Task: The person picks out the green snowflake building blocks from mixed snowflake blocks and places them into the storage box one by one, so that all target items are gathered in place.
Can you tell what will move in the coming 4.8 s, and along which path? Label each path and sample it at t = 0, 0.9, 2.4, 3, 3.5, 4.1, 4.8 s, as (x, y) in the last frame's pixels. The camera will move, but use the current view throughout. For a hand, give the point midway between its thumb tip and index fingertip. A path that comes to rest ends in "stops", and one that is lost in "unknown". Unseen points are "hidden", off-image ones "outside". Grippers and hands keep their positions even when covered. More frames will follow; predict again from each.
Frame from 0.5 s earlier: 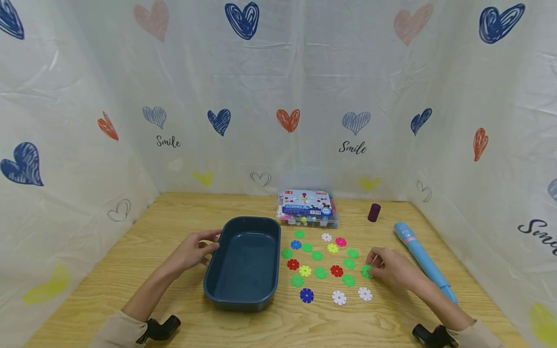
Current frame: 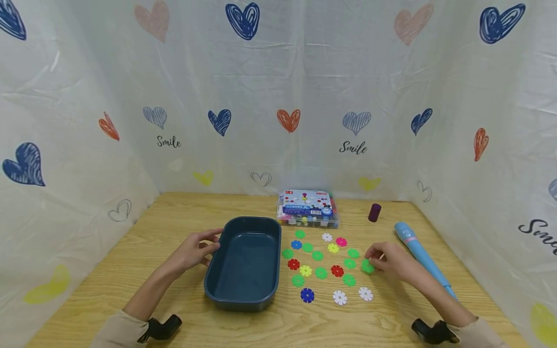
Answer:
green snowflake block: (368, 266) (348, 252) (298, 228) (279, 221) (260, 220) (246, 224) (240, 234)
right hand: (368, 264) (347, 250) (296, 225) (277, 217) (259, 216) (244, 222) (239, 230)

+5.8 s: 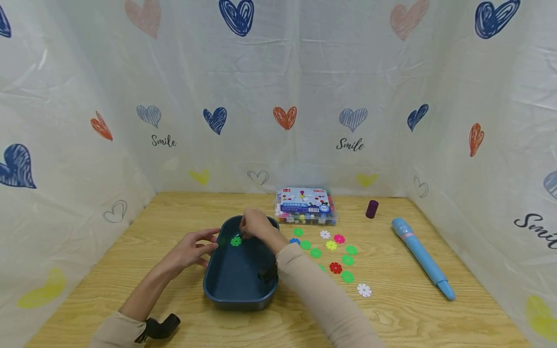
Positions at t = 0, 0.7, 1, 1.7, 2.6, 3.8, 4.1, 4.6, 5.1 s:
right hand: (238, 232) (254, 211) (270, 215) (322, 227) (351, 248) (352, 253) (352, 254) (352, 252) (356, 250)

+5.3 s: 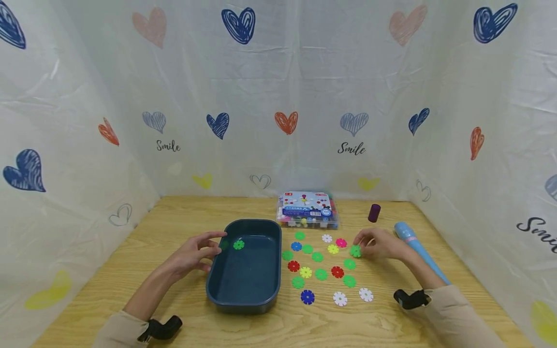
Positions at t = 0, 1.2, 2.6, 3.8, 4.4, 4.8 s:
green snowflake block: (356, 251) (333, 237) (286, 227) (251, 228) (240, 240) (238, 247)
right hand: (358, 251) (334, 235) (283, 225) (249, 225) (236, 238) (235, 244)

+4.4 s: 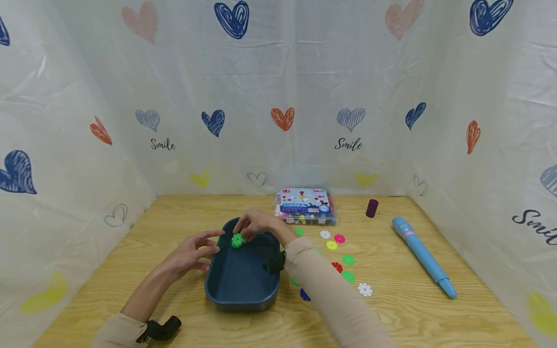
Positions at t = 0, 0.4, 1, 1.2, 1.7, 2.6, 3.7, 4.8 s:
green snowflake block: (238, 239) (236, 245) (237, 250) stops
right hand: (234, 236) (232, 242) (234, 247) (233, 247) (234, 240) (282, 223) (339, 242) (349, 261)

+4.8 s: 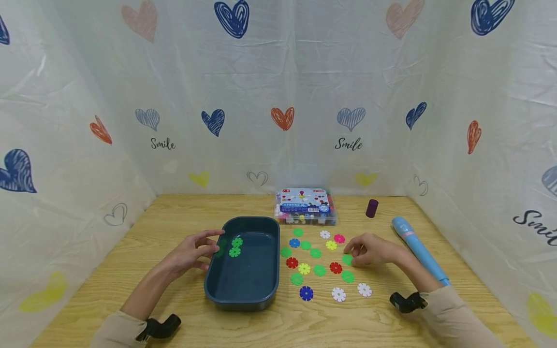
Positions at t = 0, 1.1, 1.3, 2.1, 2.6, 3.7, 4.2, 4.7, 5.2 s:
green snowflake block: (347, 259) (347, 259) (347, 259) (349, 257) (340, 246) (297, 231) (274, 231) (257, 232) (242, 239)
right hand: (348, 261) (349, 262) (348, 262) (349, 254) (339, 243) (295, 230) (270, 228) (253, 229) (239, 236)

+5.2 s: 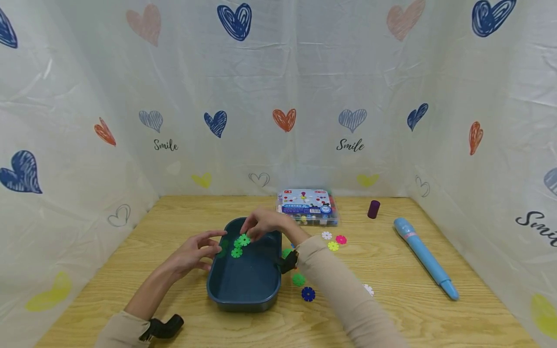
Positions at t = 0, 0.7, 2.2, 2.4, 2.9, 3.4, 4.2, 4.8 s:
green snowflake block: (244, 240) (235, 252) (234, 264) stops
right hand: (241, 237) (233, 249) (238, 243) (241, 238) (263, 230) (304, 233) (338, 261) (349, 277)

